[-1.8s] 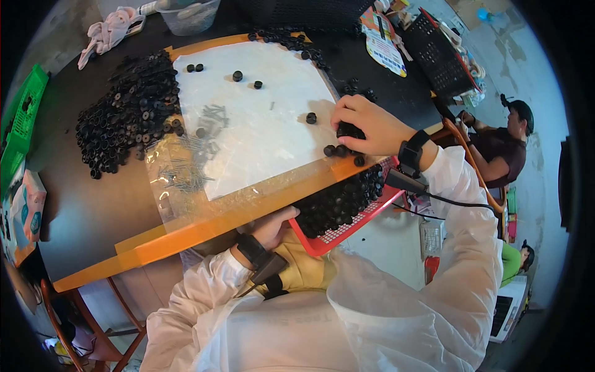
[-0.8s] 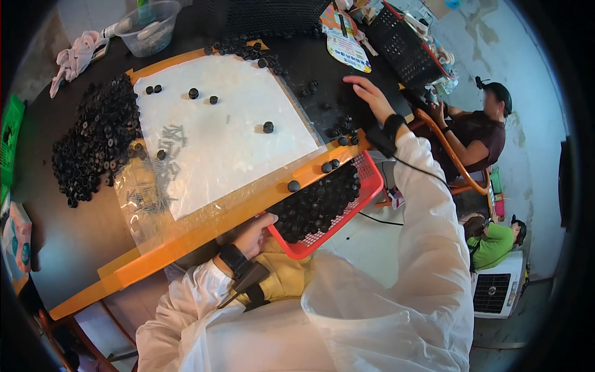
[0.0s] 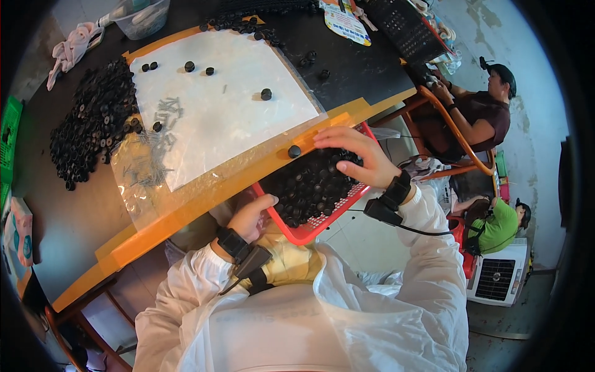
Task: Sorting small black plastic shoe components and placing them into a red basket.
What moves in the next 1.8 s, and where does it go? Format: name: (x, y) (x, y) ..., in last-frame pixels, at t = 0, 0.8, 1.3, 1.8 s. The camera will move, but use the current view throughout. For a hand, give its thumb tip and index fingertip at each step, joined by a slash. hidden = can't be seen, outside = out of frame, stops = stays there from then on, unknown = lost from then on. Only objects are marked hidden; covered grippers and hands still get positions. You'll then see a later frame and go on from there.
red plastic basket: (314, 191) (316, 191) (317, 190) (329, 187)
black plastic cap: (266, 94) (270, 116) hidden hidden
right hand: (338, 165)/(322, 143) (283, 125)/(257, 97) (326, 175)/(307, 163) (203, 72)/(195, 65)

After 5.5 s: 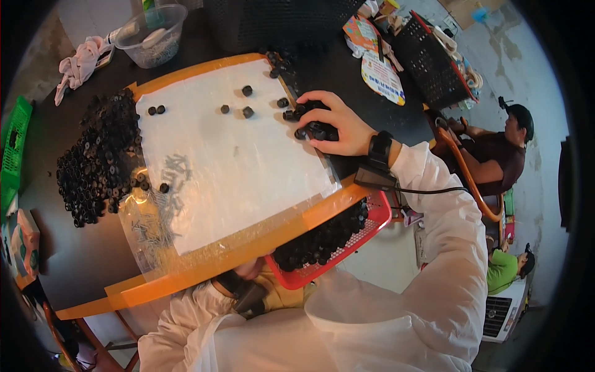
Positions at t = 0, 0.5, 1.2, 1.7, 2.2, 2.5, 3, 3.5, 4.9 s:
red plastic basket: hidden (317, 245) (323, 236) (319, 246) (329, 245) (337, 243) (335, 243) (335, 244) (327, 235)
handful of black plastic caps: (314, 122) (350, 193) hidden hidden hidden hidden hidden hidden hidden
few black plastic caps: hidden (298, 174) (298, 174) (295, 185) hidden hidden hidden hidden hidden
handful of black plastic caps: (281, 63) (281, 63) (281, 63) (281, 63) (281, 63) (281, 63) (281, 63) (283, 61) (359, 237)
right hand: (318, 142)/(307, 127) (341, 209)/(337, 196) (372, 195)/(371, 160) (287, 210)/(284, 192) (323, 192)/(302, 167) (218, 112)/(188, 86) (262, 108)/(258, 99) (285, 72)/(274, 57) (354, 242)/(353, 233)

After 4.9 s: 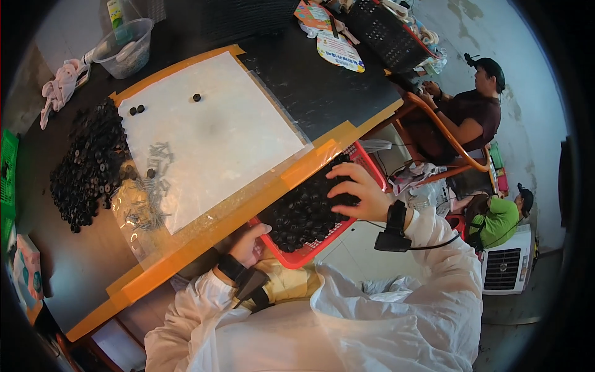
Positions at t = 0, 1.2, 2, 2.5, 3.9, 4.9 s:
red plastic basket: (316, 209) (322, 211) (375, 231) (289, 114) (292, 74) (270, 73)
left hand: (268, 230)/(265, 224) (269, 227)/(269, 215) (346, 263)/(338, 219) (291, 149)/(288, 143) (71, 258)/(68, 221) (59, 191)/(45, 165)
right hand: (341, 204)/(336, 194) (307, 116)/(312, 113) (392, 240)/(396, 230) (374, 95)/(365, 67) (349, 80)/(362, 65) (300, 147)/(301, 139)

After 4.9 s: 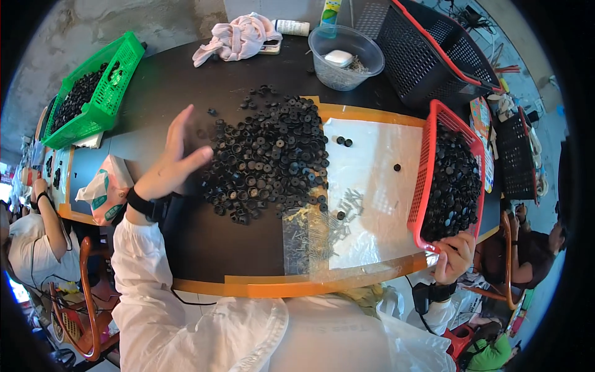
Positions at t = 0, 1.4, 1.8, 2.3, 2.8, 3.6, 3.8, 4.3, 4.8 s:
red plastic basket: (449, 179) (433, 176) (425, 177) (423, 184) stops
black plastic cap: (340, 216) (340, 216) (340, 216) (340, 216) (340, 216) (342, 215) (334, 207) (314, 187) hidden
left hand: (208, 153)/(191, 109) (172, 121)/(171, 93) (158, 132)/(163, 97) (279, 248)/(292, 237) (269, 220)/(279, 218) (329, 225)/(333, 215) (338, 224)/(338, 214) (311, 192)/(314, 182) (277, 246)/(279, 227)
right hand: (437, 248)/(439, 242) (477, 215)/(481, 191) (478, 209)/(482, 184) (386, 234)/(391, 209) (379, 224)/(379, 213) (373, 205)/(371, 185) (367, 219)/(374, 201) (355, 214)/(355, 204) (339, 232)/(334, 205)

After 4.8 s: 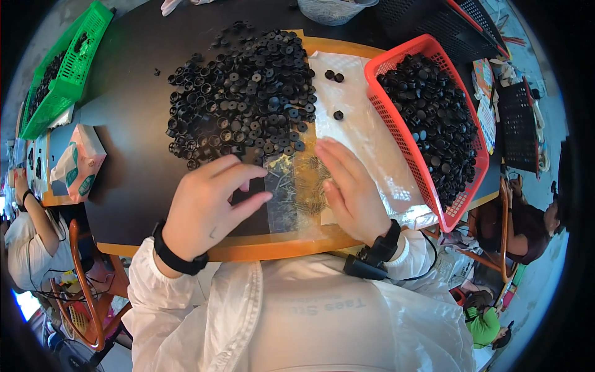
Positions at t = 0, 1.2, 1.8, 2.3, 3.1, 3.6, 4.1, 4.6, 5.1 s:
handful of small metal nails: hidden hidden hidden hidden (356, 3) outside (388, 136) (307, 179) (314, 174)
left hand: (259, 200)/(260, 176) (268, 166)/(271, 158) (266, 159)/(265, 156) (272, 166)/(273, 164) (277, 174)/(277, 169) (272, 163)/(274, 159) (257, 145)/(261, 142) (285, 209)/(272, 189) (283, 221)/(274, 171)
right hand: (331, 182)/(324, 149) outside (332, 20)/(342, 5) (340, 20)/(349, 5) outside outside (358, 74)/(369, 112) (306, 170)/(312, 158) (320, 187)/(311, 160)

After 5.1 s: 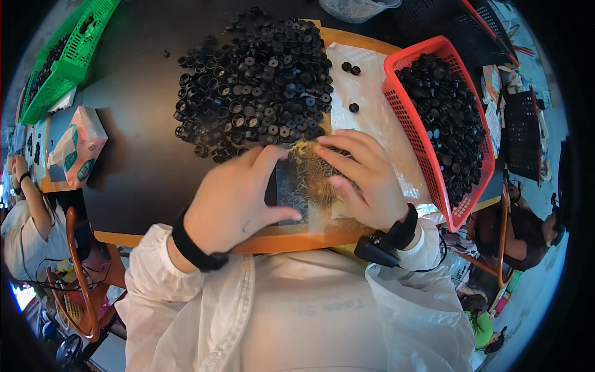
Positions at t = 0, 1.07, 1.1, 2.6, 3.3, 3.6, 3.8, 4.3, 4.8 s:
black plastic cap: (353, 108) (353, 108) (353, 108) (342, 106) (337, 120) (334, 126) (328, 138) stops
left hand: (292, 213)/(286, 160) (278, 177)/(262, 165) (274, 172)/(258, 160) (293, 156)/(301, 141) (297, 161)/(300, 151) (301, 149)/(306, 139) (306, 151)/(311, 139) (299, 144)/(320, 125) (311, 155)/(311, 140)
right hand: (332, 179)/(324, 151) (336, 211)/(355, 143) (341, 213)/(362, 146) (343, 115)/(343, 96) (338, 132)/(341, 100) (334, 139)/(334, 104) (328, 152)/(328, 114) (326, 153)/(331, 121) (330, 157)/(334, 121)

